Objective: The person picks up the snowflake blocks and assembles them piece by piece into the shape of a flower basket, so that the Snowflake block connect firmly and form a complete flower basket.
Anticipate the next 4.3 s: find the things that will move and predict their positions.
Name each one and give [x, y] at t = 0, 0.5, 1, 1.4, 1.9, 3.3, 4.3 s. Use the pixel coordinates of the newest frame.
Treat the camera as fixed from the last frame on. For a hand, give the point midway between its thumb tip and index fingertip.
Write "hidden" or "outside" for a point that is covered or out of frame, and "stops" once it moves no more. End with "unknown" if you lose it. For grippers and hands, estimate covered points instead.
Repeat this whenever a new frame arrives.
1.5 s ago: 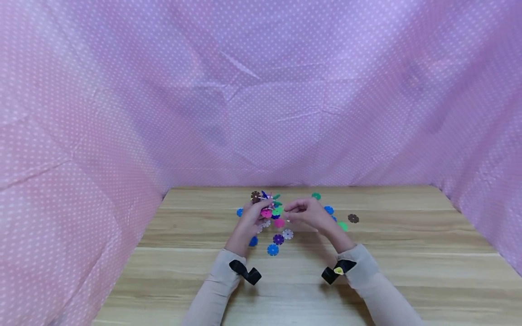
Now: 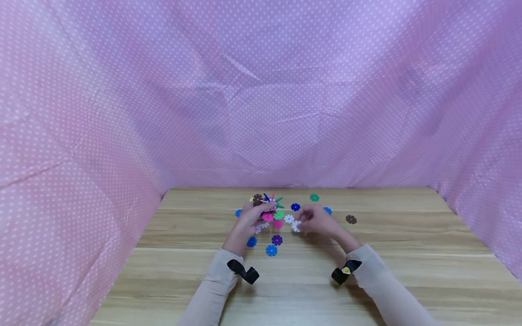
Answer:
light green snowflake block: [279, 215] [280, 215] [283, 215] [282, 216] [284, 215] [271, 212] [262, 212]
white snowflake block: [296, 225] [290, 205] [290, 206] [289, 206] [289, 204] [281, 208] [272, 209]
right hand: [296, 226] [291, 204] [290, 205] [288, 204] [289, 203] [282, 209] [274, 242]

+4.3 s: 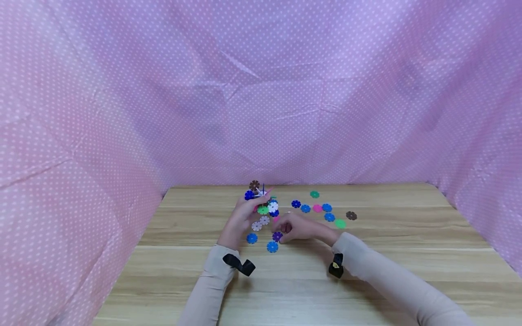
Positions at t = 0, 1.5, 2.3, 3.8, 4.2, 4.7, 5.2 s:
multicolored snowflake block assembly: [262, 198] [271, 202] [270, 202] [272, 201] [271, 200] stops
light green snowflake block: [263, 210] [272, 215] [272, 215] [275, 214] [272, 213] [270, 211] [267, 210]
white snowflake block: [272, 206] [281, 213] [282, 212] [284, 212] [282, 211] [278, 210] [274, 211]
purple snowflake block: [277, 236] [290, 203] [289, 202] [289, 200] [287, 202] [285, 203] [283, 205]
right hand: [274, 239] [291, 201] [289, 201] [289, 201] [287, 203] [286, 204] [297, 202]

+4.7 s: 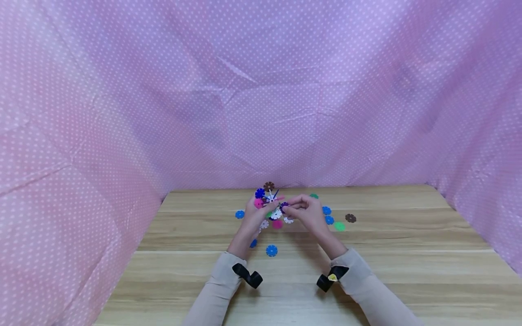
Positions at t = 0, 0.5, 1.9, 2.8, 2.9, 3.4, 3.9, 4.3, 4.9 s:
purple snowflake block: [284, 206] [282, 208] [282, 213] stops
light green snowflake block: [339, 226] hidden [338, 228] [295, 205] [293, 203] [289, 205] stops
right hand: [284, 208] [296, 205] [337, 229] [296, 203] [294, 201] [290, 204] stops

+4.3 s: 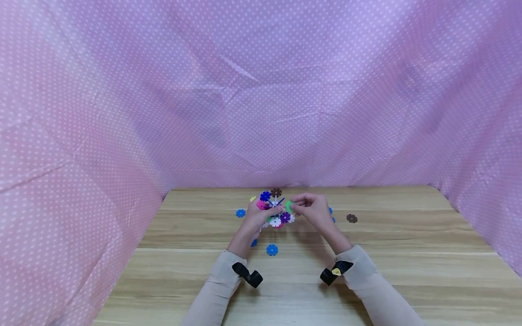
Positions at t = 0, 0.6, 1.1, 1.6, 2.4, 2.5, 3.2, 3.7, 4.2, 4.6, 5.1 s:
light green snowflake block: [269, 219] [270, 219] [258, 206] [257, 203] [256, 202] [256, 202] [258, 203] [258, 205] stops
purple snowflake block: [285, 217] [285, 216] [278, 213] [275, 214] [273, 214] [273, 215] [272, 216] [274, 218] [276, 221] stops
light green snowflake block: [290, 206] [288, 205] [284, 203] [283, 206] [282, 209] [282, 209] [282, 212] [284, 214] stops
brown snowflake block: [352, 218] [352, 218] [352, 218] [352, 218] [352, 218] [352, 218] [352, 219] [336, 222] [300, 208] [292, 207] [292, 207]
right hand: [289, 205] [288, 206] [284, 205] [284, 206] [336, 212] [343, 214] [352, 222] [335, 221] [299, 206] [291, 206] [289, 206]

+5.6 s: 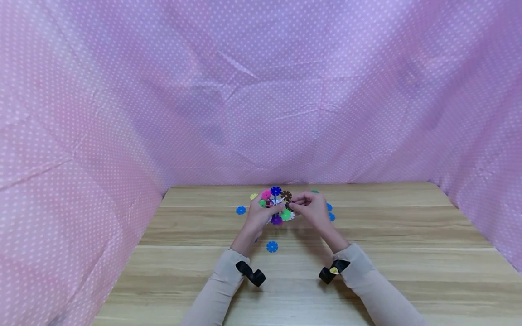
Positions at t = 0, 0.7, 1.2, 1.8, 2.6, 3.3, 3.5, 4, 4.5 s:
multicolored snowflake block assembly: [276, 206] [277, 206] [279, 208] [279, 208] [278, 204] [291, 200] [297, 195] [301, 197] [293, 205]
white snowflake block: hidden hidden hidden hidden [268, 214] [288, 198] [297, 187] [306, 184] [297, 191]
purple snowflake block: [277, 219] [278, 220] [279, 223] [280, 223] [279, 217] [302, 200] [308, 196] [313, 193] [305, 198]
right hand: [290, 204] [291, 205] [291, 208] [291, 207] [280, 208] [286, 206] [290, 204] stops

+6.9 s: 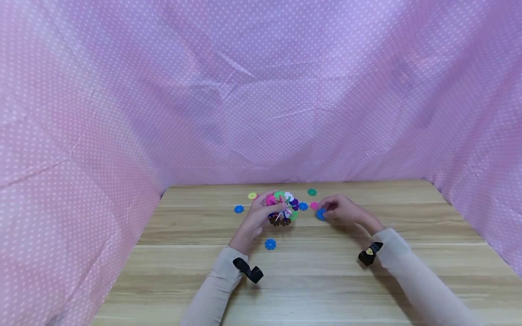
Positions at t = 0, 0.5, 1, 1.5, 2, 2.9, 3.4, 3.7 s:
blue snowflake block: [321, 215] [301, 194] [293, 195] [293, 197] [291, 201] [293, 204] [294, 200] [294, 199]
right hand: [320, 215] [301, 194] [294, 194] [292, 195] [292, 198] [292, 200] [294, 198] [294, 196]

